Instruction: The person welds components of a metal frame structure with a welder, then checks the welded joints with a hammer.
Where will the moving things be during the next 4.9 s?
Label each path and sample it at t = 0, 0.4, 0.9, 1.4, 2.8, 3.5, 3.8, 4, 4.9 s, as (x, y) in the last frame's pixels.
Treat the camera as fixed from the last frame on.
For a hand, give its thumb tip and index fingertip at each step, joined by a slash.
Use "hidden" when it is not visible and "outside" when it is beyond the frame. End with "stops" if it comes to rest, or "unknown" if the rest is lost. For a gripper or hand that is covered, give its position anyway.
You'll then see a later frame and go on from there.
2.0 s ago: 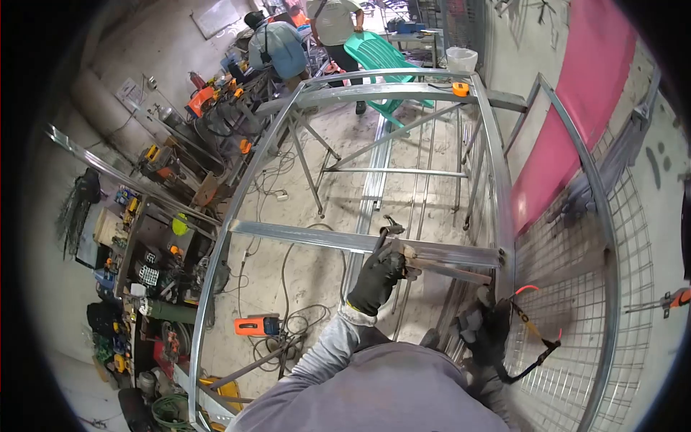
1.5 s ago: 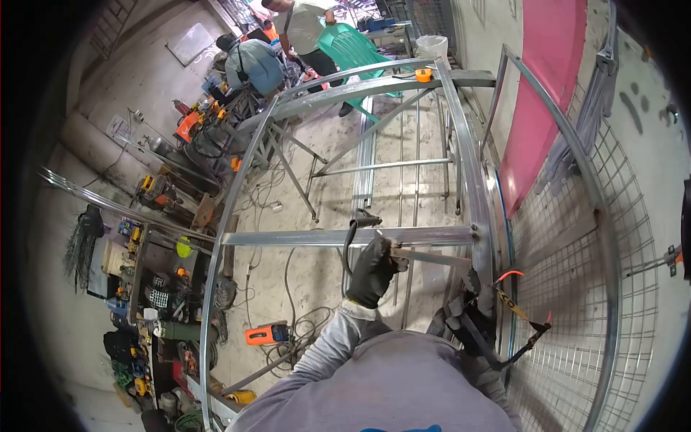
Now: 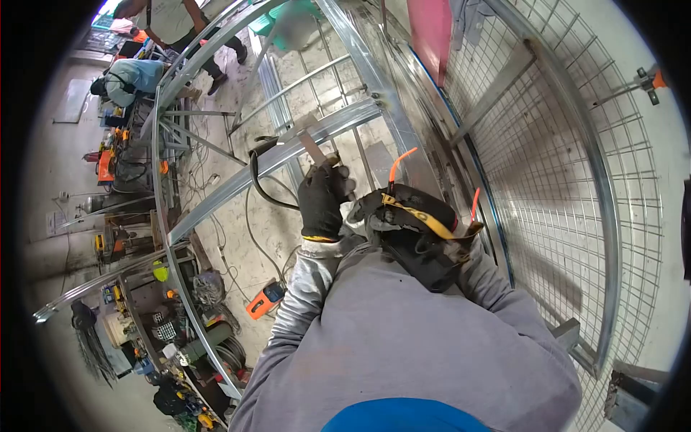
metal chipping hammer: (311, 148) (355, 129) (355, 112) (385, 134) (328, 110) (352, 108) stops
left hand: (332, 167)/(339, 161) (358, 159)/(364, 154) (350, 140)/(355, 137) (370, 165)/(371, 149) (337, 136)/(342, 137) (347, 139)/(347, 134) (350, 139)/(349, 138) stops
right hand: (398, 221)/(377, 206) (421, 232)/(385, 201) (428, 240)/(383, 200) (407, 221)/(364, 188) (412, 215)/(378, 194) (406, 219)/(375, 201) (406, 216)/(387, 191) (403, 217)/(386, 192) unknown

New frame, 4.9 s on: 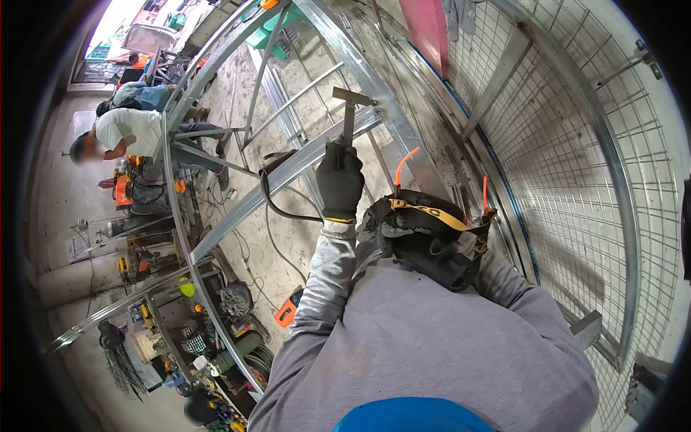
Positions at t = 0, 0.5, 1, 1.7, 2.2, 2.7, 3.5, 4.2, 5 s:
metal chipping hammer: (349, 121) (348, 128) (340, 117) (343, 120) (350, 128) (373, 134) (369, 130) (367, 131) (226, 206)
left hand: (348, 150)/(350, 152) (347, 155)/(350, 152) (344, 147)/(345, 154) (346, 149)/(349, 148) (348, 153)/(353, 153) (362, 159)/(375, 165) (348, 151)/(357, 157) (352, 156)/(354, 163) (255, 214)/(249, 198)

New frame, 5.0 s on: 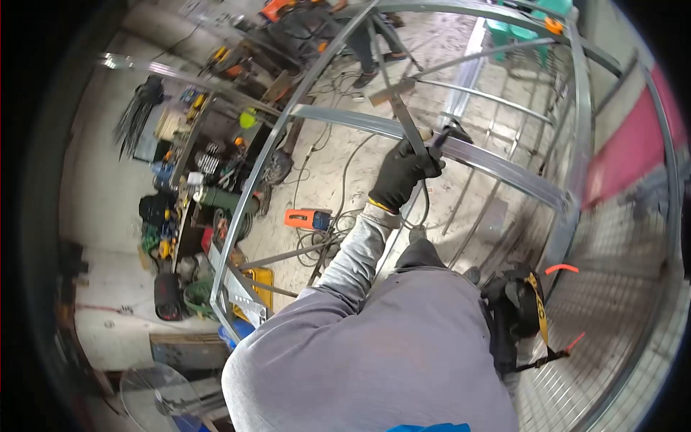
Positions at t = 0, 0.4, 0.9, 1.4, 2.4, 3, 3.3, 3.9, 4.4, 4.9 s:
metal chipping hammer: (406, 121) (375, 127) (376, 126) (371, 123) stops
black welding goggles with yellow strap: (516, 313) (515, 313) (516, 300) (492, 228) (640, 233) (652, 239) (653, 248) (645, 235) (659, 252) (624, 231)
welding electrode holder with cable: (452, 132) (452, 132) (452, 132) (455, 135) (453, 145) (479, 187) (495, 201) (513, 200) (515, 204) (517, 205)
left hand: (424, 157)/(430, 139) (355, 133)/(364, 124) (350, 127)/(364, 115) (455, 135)/(455, 128) (461, 180)/(465, 167) (484, 220)/(481, 216) (495, 229)/(493, 224) (514, 230)/(512, 220) stops
right hand: (512, 278)/(503, 265) (510, 257)/(500, 246) (525, 261)/(515, 250) (516, 235)/(520, 227) (647, 283)/(659, 271) (643, 284)/(651, 277) (643, 288)/(656, 283) (644, 275)/(655, 269) (645, 285)/(652, 282) (630, 273)/(644, 257)

